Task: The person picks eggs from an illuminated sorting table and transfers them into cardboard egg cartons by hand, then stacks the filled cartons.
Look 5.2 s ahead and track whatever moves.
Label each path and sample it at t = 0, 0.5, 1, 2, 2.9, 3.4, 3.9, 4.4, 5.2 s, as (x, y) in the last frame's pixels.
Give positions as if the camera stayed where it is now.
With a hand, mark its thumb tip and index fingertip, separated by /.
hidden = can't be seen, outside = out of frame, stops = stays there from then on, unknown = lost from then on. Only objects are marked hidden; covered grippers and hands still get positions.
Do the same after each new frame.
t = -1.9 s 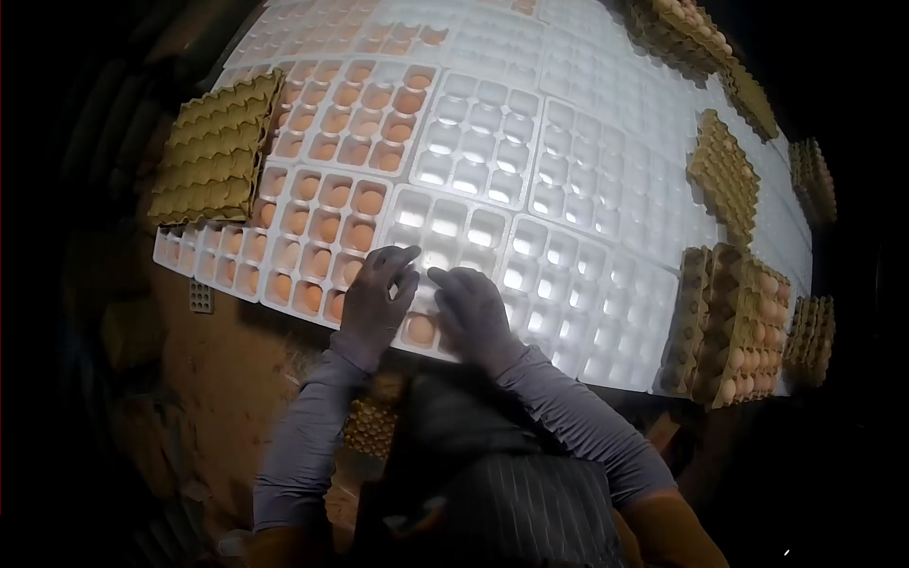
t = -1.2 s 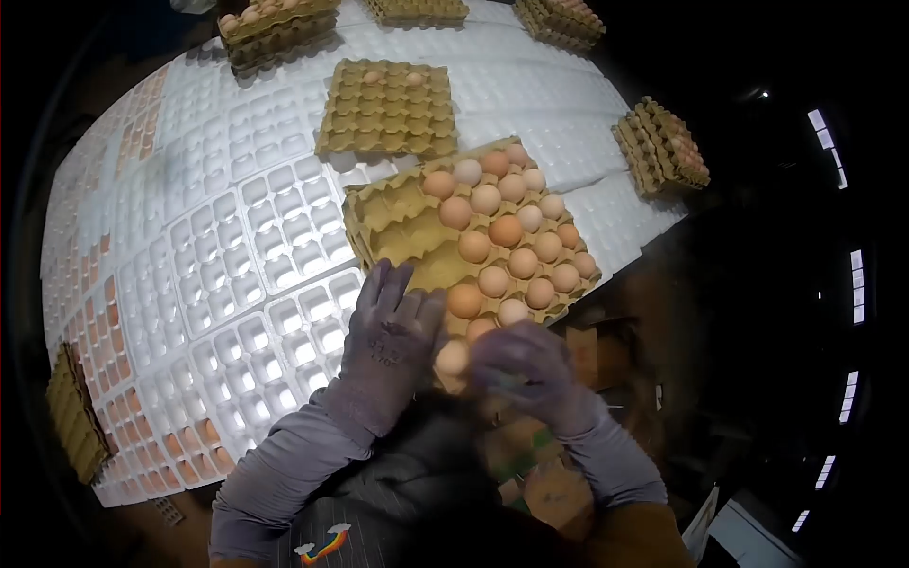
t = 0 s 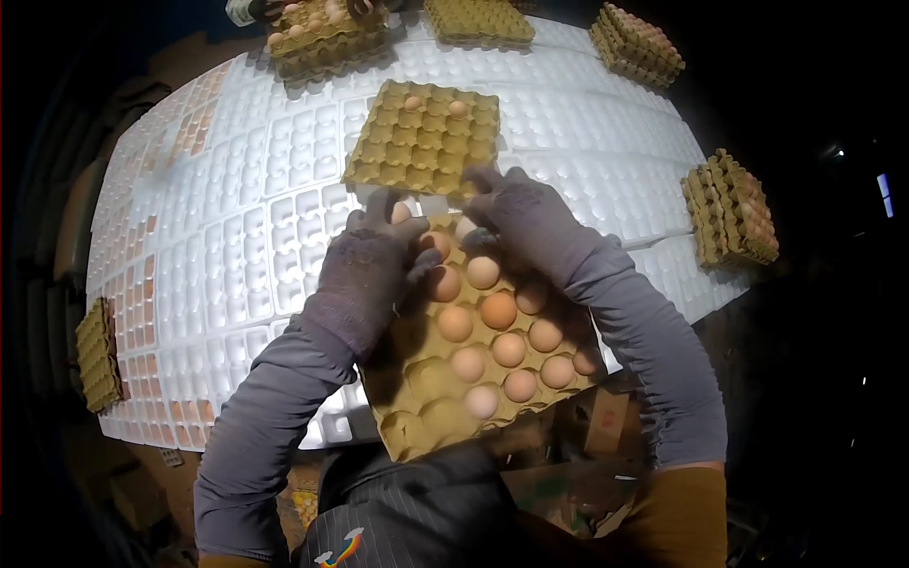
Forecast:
handful of brown eggs: (405, 220) (321, 267) (161, 399) hidden hidden hidden hidden hidden hidden
handful of brown and white eggs: (469, 227) (485, 290) (196, 370) hidden hidden hidden hidden hidden hidden
handful of brown eggs: hidden hidden hidden hidden (458, 318) (444, 325) (256, 386) (153, 329) hidden
handful of brown eggs: hidden hidden hidden hidden (536, 238) (534, 304) (347, 336) (179, 297) hidden
left hand: (422, 252)/(417, 233) (315, 256)/(343, 239) (166, 405)/(162, 394) (183, 312)/(177, 287) (462, 335)/(448, 296) (468, 378)/(462, 353) (226, 367)/(280, 367) (164, 338)/(154, 326) (171, 262)/(168, 243)
right hand: (476, 232)/(472, 216) (472, 256)/(455, 258) (201, 390)/(199, 372) (211, 427)/(200, 406) (505, 252)/(491, 233) (543, 321)/(523, 305) (349, 366)/(354, 335) (189, 329)/(179, 315) (197, 394)/(190, 376)

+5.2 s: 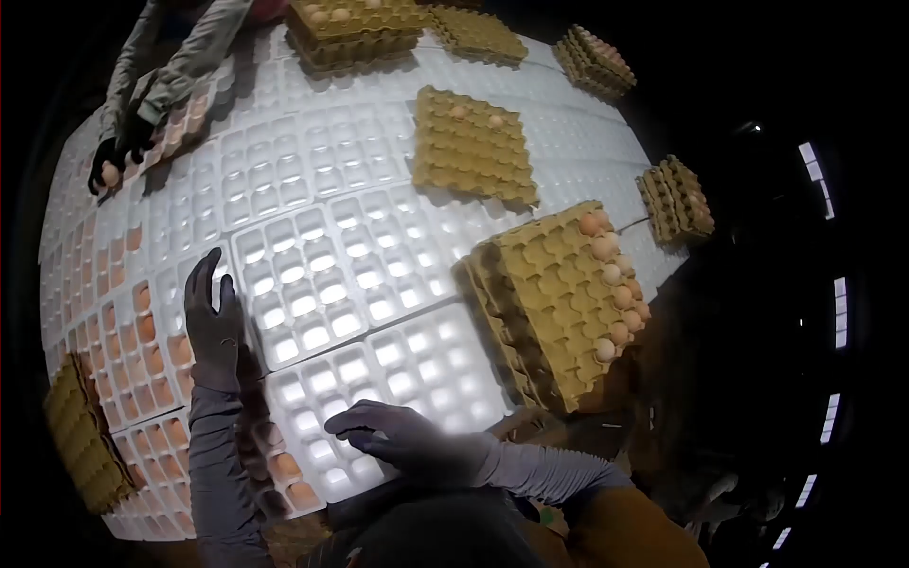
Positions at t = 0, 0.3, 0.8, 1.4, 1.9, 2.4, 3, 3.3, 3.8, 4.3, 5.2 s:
pale cracked egg: hidden hidden hidden hidden (525, 241) (206, 347) (141, 314) (169, 281) (464, 137) stops
handful of brown eggs: hidden (624, 227) (639, 206) (646, 236) (620, 263) (202, 400) (133, 354) (129, 317) hidden hidden hidden
handful of pale brown eggs: hidden hidden (609, 219) (660, 229) (652, 240) (300, 320) (171, 300) hidden hidden hidden hidden
left hand: (224, 280)/(216, 252) (589, 249)/(585, 232) (620, 190)/(611, 185) (633, 259)/(630, 248) (596, 229)/(578, 239) (180, 374)/(203, 356) (118, 332)/(136, 314) (140, 295)/(142, 284) (171, 270)/(168, 252) (365, 304)/(370, 276) (652, 329)/(634, 323)
right hand: (353, 443)/(329, 426) (560, 407)/(555, 390) (610, 222)/(602, 200) (663, 234)/(649, 216) (662, 228)/(634, 229) (304, 322)/(302, 305) (171, 305)/(158, 288) (144, 275)/(144, 258) (441, 130)/(446, 125) (608, 375)/(589, 355) (659, 298)/(649, 271)

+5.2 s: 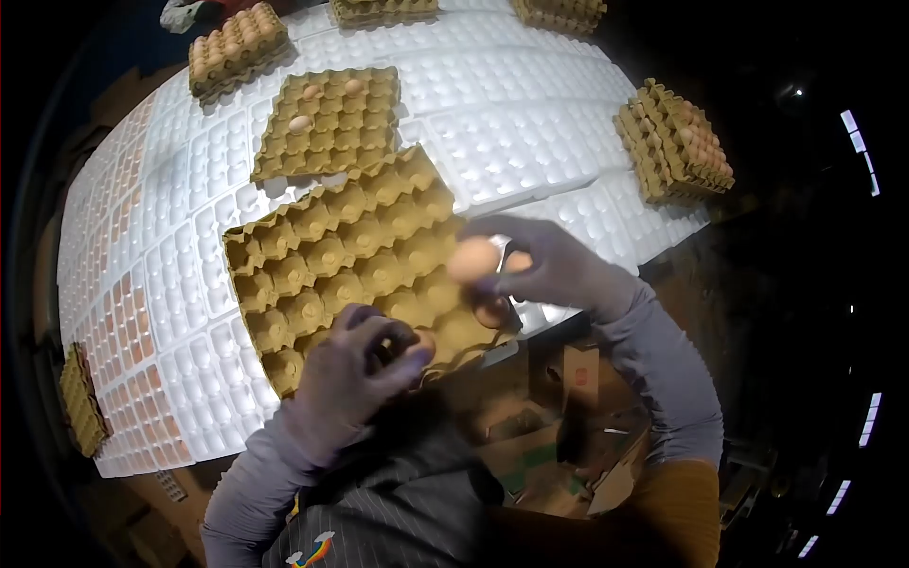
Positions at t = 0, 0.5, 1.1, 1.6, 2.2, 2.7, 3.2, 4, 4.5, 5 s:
empty-able cardboard egg tray: (362, 277) (362, 277) (362, 277) (362, 277) (362, 277) (362, 277) (341, 273) (68, 392) (76, 405) (95, 423)
stack of empty cardboard egg trays: (82, 400) (82, 400) (82, 400) (82, 400) (82, 400) (82, 400) (82, 400) (82, 400) (82, 400) (98, 426)
handful of brown eggs: (415, 348) (454, 275) (176, 341) (86, 324) hidden hidden hidden hidden hidden hidden
handful of brown eggs: (486, 261) (552, 228) (257, 268) (84, 318) (101, 264) hidden hidden hidden hidden hidden
left hand: (421, 356)/(401, 339) (488, 333)/(483, 297) (146, 314)/(206, 314) (95, 328)/(86, 322) (93, 247)/(92, 236) (117, 239)/(114, 228) (175, 354)/(162, 323) (80, 444)/(72, 442) (94, 430)/(94, 442) (138, 477)/(127, 472)
right hand: (479, 293)/(464, 241) (576, 184)/(523, 205) (320, 198)/(305, 233) (99, 319)/(106, 301) (114, 265)/(112, 253) (104, 312)/(103, 294) (274, 379)/(282, 328) (149, 455)/(121, 443) (143, 448)/(118, 430) (166, 458)/(141, 435)

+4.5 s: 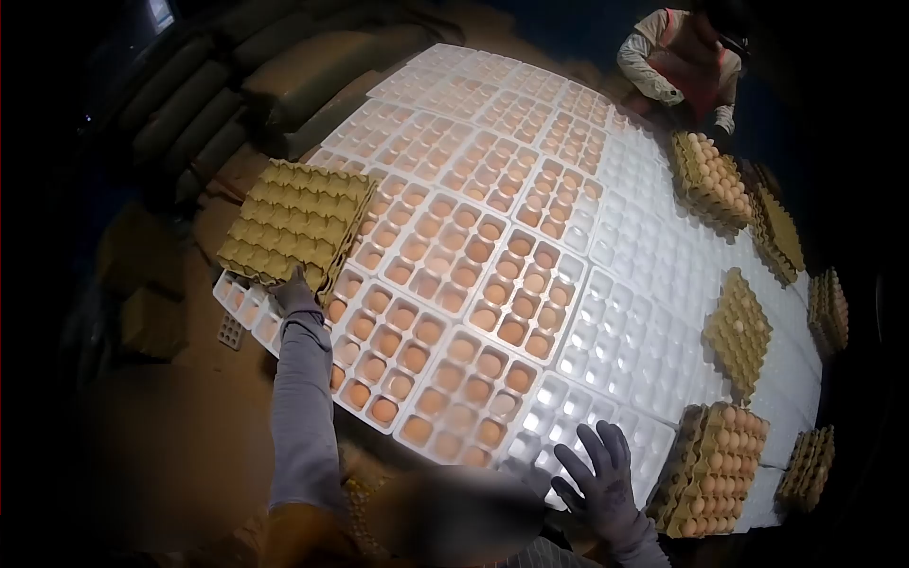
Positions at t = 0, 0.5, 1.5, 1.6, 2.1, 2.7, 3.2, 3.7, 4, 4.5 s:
empty-able cardboard egg tray: (295, 223) (347, 304) (406, 352) stops
stack of empty cardboard egg trays: (295, 234) (382, 325) (406, 358) stops
handful of brown eggs: hidden hidden (746, 412) (740, 411) (746, 436) (721, 469) (507, 483) (552, 462) hidden hidden
handful of brown eggs: hidden hidden hidden (741, 432) (742, 440) (761, 488) (592, 500) hidden hidden hidden
left hand: (287, 271)/(266, 275) (340, 408)/(327, 390) (746, 415)/(746, 401) (749, 391)/(747, 391) (755, 432)/(749, 421) (734, 457)/(717, 457) (519, 505)/(513, 479) (568, 455)/(575, 431) (608, 461)/(620, 437) (721, 491)/(729, 470)
right hand: (559, 483)/(557, 451) (583, 509)/(589, 479) (753, 443)/(752, 430) (732, 453)/(737, 442) (732, 466)/(733, 454) (764, 482)/(752, 476) (590, 516)/(596, 497) (563, 466)/(575, 442) (620, 517)/(639, 500) (758, 490)/(753, 479)

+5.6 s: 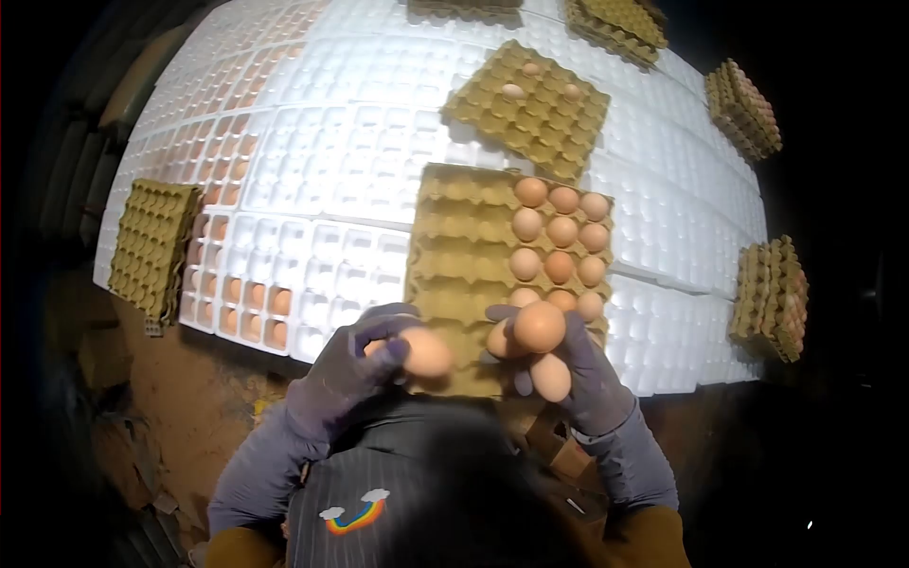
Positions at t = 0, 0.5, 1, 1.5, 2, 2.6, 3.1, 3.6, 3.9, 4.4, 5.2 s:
handful of brown eggs: (415, 351) (204, 277) hidden hidden hidden hidden hidden hidden hidden hidden hidden
handful of brown eggs: (534, 348) (264, 275) (247, 250) hidden hidden hidden hidden hidden hidden hidden hidden
handful of brown eggs: hidden hidden hidden hidden hidden (516, 206) (564, 196) (490, 204) (330, 258) (239, 172) hidden
handful of brown eggs: hidden hidden hidden (496, 146) (598, 186) (593, 215) (634, 208) (627, 218) (465, 171) (281, 168) hidden
left hand: (408, 343)/(418, 323) (210, 283)/(201, 266) (240, 232)/(245, 213) (308, 198)/(314, 171) (534, 206)/(550, 179) (548, 205)/(534, 178) (558, 232)/(574, 208) (467, 159)/(504, 194) (311, 230)/(348, 241) (250, 190)/(249, 169) (299, 150)/(304, 130)
right hand: (558, 319)/(510, 318) (262, 304)/(265, 271) (251, 248)/(244, 225) (332, 289)/(335, 255) (619, 178)/(609, 162) (579, 246)/(583, 214) (636, 208)/(619, 195) (628, 223)/(616, 204) (480, 142)/(452, 179) (291, 197)/(282, 181) (328, 269)/(332, 241)

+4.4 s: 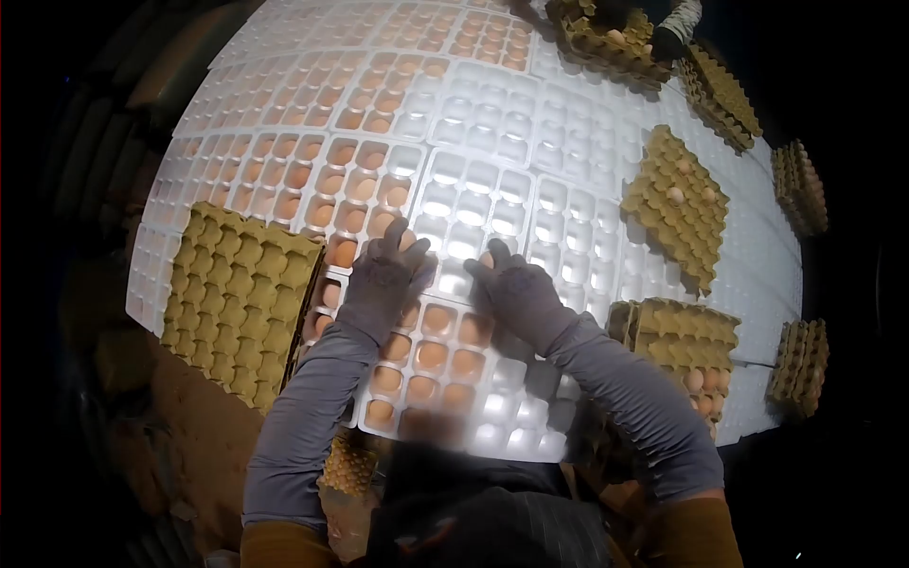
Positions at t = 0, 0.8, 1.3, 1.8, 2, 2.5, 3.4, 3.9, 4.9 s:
handful of brown eggs: hidden (746, 384) (777, 393) (780, 407) (737, 404) (759, 433) (650, 386) hidden hidden
handful of brown eggs: hidden hidden hidden (707, 411) (692, 410) (730, 396) (487, 320) hidden hidden
left hand: (425, 271)/(423, 241) (488, 226)/(495, 201) (703, 396)/(716, 375) (723, 396)/(711, 396) (690, 425)/(690, 405) (728, 423)/(728, 408) (489, 335)/(484, 316) (449, 183)/(453, 163) (672, 440)/(689, 423)
right hand: (490, 292)/(473, 267) (617, 422)/(627, 400) (780, 378)/(765, 368) (769, 410)/(769, 376) (717, 412)/(726, 394) (758, 428)/(754, 405) (647, 382)/(630, 347) (465, 224)/(458, 202) (693, 442)/(703, 424)

